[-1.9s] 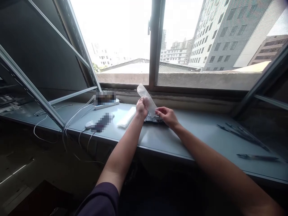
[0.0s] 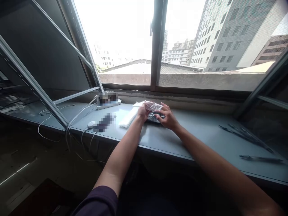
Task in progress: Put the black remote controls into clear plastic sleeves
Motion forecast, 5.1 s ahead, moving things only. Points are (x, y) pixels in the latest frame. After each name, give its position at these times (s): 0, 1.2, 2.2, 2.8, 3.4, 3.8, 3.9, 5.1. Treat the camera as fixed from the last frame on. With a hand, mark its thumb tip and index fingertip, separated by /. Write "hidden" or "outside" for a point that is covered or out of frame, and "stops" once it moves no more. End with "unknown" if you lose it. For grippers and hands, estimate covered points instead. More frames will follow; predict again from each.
left hand: (146, 101)/(151, 101) (140, 101)/(140, 102) (151, 103)/(150, 103) (152, 104)/(151, 104) (153, 102)/(152, 103) (153, 103)/(151, 103) (152, 103)/(151, 103) (155, 103)/(154, 104)
right hand: (155, 115)/(153, 111) (154, 119)/(150, 109) (151, 122)/(148, 110) (149, 124)/(148, 110) (149, 123)/(150, 106) (149, 124)/(148, 109) stops

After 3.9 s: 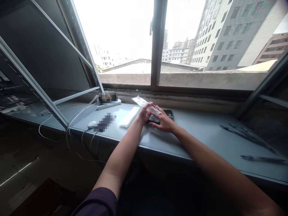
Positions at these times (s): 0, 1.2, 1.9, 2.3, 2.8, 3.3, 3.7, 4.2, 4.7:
clear plastic sleeve: (146, 104) (147, 105) (146, 105) (143, 106) (141, 108) stops
black remote control: (170, 114) (170, 114) (170, 114) (170, 114) (170, 114) (171, 112) (170, 111) (169, 107) (168, 107)
left hand: (153, 103)/(151, 103) (155, 102)/(154, 104) (155, 102)/(154, 105) (150, 101)/(148, 102) (145, 100)/(144, 103) stops
right hand: (150, 124)/(148, 109) (149, 125)/(148, 110) (149, 125)/(150, 109) (151, 121)/(149, 111) (166, 110)/(165, 106) (171, 115)/(173, 112) (171, 111)/(172, 113) (170, 106)/(167, 108) (169, 104)/(165, 106)

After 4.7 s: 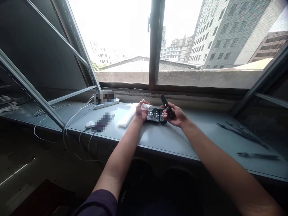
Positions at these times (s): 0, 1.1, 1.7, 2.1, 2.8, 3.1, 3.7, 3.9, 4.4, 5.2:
clear plastic sleeve: (140, 107) (141, 107) (141, 107) (141, 107) (137, 106) (135, 107) (137, 100) (131, 102) (136, 99) (144, 99)
black remote control: (167, 106) (167, 109) (165, 108) (164, 106) (162, 108) (157, 111) (153, 114) (149, 113) (149, 111) (148, 107)
left hand: (145, 99)/(144, 101) (145, 100)/(144, 101) (146, 100)/(145, 101) (145, 100)/(144, 101) (137, 99)/(138, 100) (133, 99)/(135, 101) (147, 98)/(146, 99) (140, 98)/(139, 101) (149, 99)/(146, 100) (153, 100)/(152, 101)
right hand: (168, 103)/(164, 105) (168, 103)/(162, 107) (165, 106)/(161, 106) (160, 110)/(161, 105) (160, 108)/(159, 107) (158, 110)/(156, 110) (154, 115)/(154, 115) (153, 117)/(157, 120) (151, 116)/(155, 118) (153, 117)/(155, 107)

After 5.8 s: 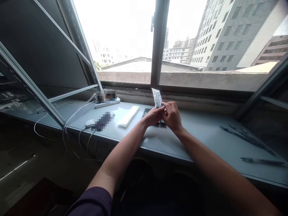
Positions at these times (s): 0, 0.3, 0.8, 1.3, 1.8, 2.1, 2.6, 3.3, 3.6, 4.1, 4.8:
clear plastic sleeve: (158, 100) (156, 100) (148, 96) (150, 102) (151, 104) (153, 105) (152, 105) (152, 104) (152, 104) (154, 105) (163, 104)
black remote control: (158, 104) (157, 103) (149, 98) (151, 103) (153, 105) (154, 105) (152, 105) (153, 105) (153, 105) (155, 106) (164, 105)
left hand: (165, 106)/(166, 109) (163, 106)/(165, 105) (158, 104)/(160, 100) (165, 106)/(166, 106) (161, 114)/(163, 115) (160, 115)/(161, 118) (161, 115)/(163, 116) (157, 113)/(159, 114) (156, 112)/(157, 112) (155, 111)/(157, 113) (158, 110)/(163, 110)
right hand: (163, 110)/(161, 103) (161, 111)/(160, 104) (159, 110)/(163, 99) (160, 109)/(163, 99) (158, 111)/(157, 102) (158, 113)/(155, 103) (160, 112)/(154, 107) (160, 113)/(154, 110) (159, 115)/(153, 109) (162, 112)/(157, 108) (167, 107)/(168, 103)

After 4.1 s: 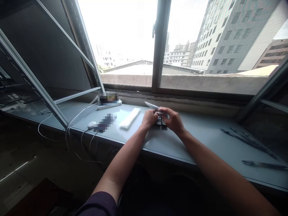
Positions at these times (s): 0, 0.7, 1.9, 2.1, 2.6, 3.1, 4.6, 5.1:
clear plastic sleeve: (155, 107) (164, 107) (160, 106) (159, 104) (156, 104) (154, 105) (160, 105) (161, 107)
black remote control: (156, 108) (165, 107) (160, 106) (160, 105) (157, 105) (154, 105) (161, 105) (161, 107)
left hand: (156, 113)/(158, 115) (159, 113)/(164, 113) (167, 109)/(169, 113) (167, 110)/(168, 110) (163, 107)/(162, 107) (163, 108)/(161, 108) (165, 112)/(163, 109) (163, 107)/(163, 109)
right hand: (163, 115)/(158, 110) (168, 109)/(169, 106) (167, 112)/(165, 110) (166, 111)/(165, 112) (162, 112)/(161, 106) (165, 109)/(166, 102) (164, 109)/(166, 108) (166, 108)/(165, 108)

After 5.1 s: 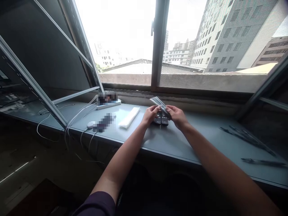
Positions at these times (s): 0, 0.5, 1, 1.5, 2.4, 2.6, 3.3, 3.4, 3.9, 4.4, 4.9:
clear plastic sleeve: (160, 106) (170, 109) (173, 119) (173, 120) (169, 113) stops
black remote control: (161, 106) (170, 110) (173, 120) (172, 120) (169, 113) stops
clear plastic sleeve: (129, 118) (129, 118) (129, 118) (129, 118) (129, 118) (129, 118) (129, 118) (129, 118) (129, 116) (136, 108) (137, 105)
left hand: (162, 106)/(162, 108) (165, 113)/(165, 114) (167, 119)/(168, 121) (169, 120)/(170, 122) (158, 111)/(155, 116) (159, 112)/(156, 116) (145, 106)/(146, 106) (140, 110)/(142, 107) (138, 109)/(140, 105) (142, 104)/(141, 105) (142, 102)/(143, 101)
right hand: (166, 107)/(165, 108) (170, 109)/(170, 107) (173, 118)/(173, 115) (174, 120)/(168, 117) (161, 127)/(157, 119) (162, 126)/(158, 120) stops

